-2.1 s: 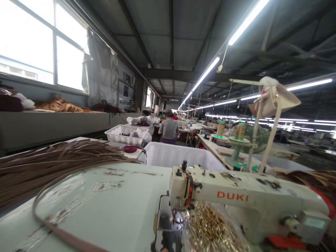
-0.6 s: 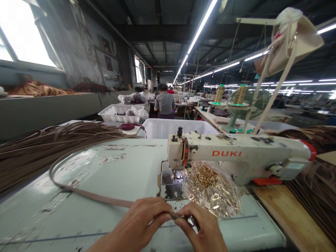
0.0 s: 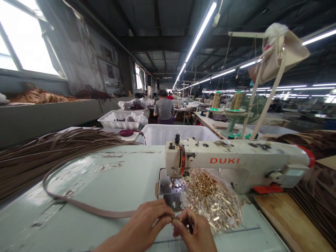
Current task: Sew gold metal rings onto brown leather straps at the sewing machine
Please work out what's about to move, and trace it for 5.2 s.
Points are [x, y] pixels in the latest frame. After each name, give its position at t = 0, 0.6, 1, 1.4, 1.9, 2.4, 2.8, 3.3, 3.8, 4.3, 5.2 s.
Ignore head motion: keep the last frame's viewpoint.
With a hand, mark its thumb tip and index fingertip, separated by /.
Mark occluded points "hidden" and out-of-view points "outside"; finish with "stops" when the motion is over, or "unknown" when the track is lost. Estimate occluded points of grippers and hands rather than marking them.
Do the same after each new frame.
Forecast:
brown leather strap: [47, 192] [41, 189] [50, 181] [69, 182] [86, 175] [100, 168] [111, 167] [102, 169] [96, 170] [107, 168] [83, 173]
gold metal ring clasp: [177, 219] hidden hidden hidden [172, 193] [175, 199] [175, 199] [174, 200] [174, 198] [175, 195] hidden
left hand: [171, 218]/[176, 222] [165, 201]/[169, 202] [168, 196]/[166, 196] [169, 202]/[175, 201] [171, 189]/[173, 191] [171, 188]/[174, 189] [170, 189]/[174, 187] [171, 189]/[173, 188] [171, 190]/[173, 189] [169, 189]/[176, 191] [171, 183]/[175, 180]
right hand: [174, 220]/[177, 230] [177, 201]/[175, 200] [172, 197]/[171, 197] [183, 204]/[175, 204] [180, 197]/[174, 193] [184, 193]/[177, 192] [181, 193]/[176, 193] [180, 193]/[176, 193] [181, 192]/[174, 191] [184, 189]/[182, 191] unknown

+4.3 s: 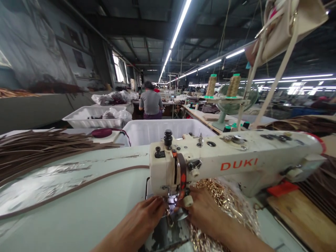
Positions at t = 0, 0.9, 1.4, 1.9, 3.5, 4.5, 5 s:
brown leather strap: [37, 204] outside outside outside outside outside outside
left hand: [161, 212]/[170, 210] [163, 199]/[168, 192] [161, 202]/[164, 195] [159, 202]/[164, 197] [160, 205]/[166, 198] [160, 204]/[166, 198] [160, 210]/[163, 207]

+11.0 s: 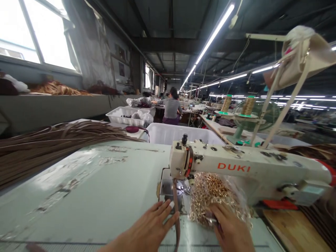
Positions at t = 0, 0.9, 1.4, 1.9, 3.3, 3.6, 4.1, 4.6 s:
brown leather strap: [177, 220] [176, 226] [177, 231] [177, 233] [175, 202] [175, 195] [175, 184] [174, 182]
metal thread snips: [211, 219] [200, 245] [199, 240] [198, 242] [196, 238] stops
left hand: outside/[181, 214] outside/[179, 214] outside/[179, 212] outside/[179, 211] [177, 226]/[179, 207] [177, 210]/[178, 199] [176, 188]/[178, 180] [174, 186]/[177, 184]
right hand: [218, 218]/[206, 208] [200, 238]/[189, 229] [204, 240]/[189, 227] [204, 243]/[188, 229] [199, 237]/[189, 230] [200, 237]/[190, 229] unknown

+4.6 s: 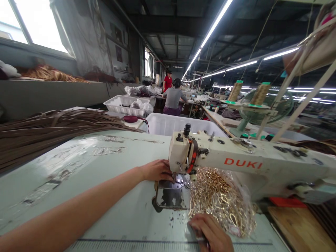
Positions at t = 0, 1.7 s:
brown leather strap: [173, 176] [152, 151]
left hand: [174, 181]/[177, 178] [163, 182]/[174, 184]

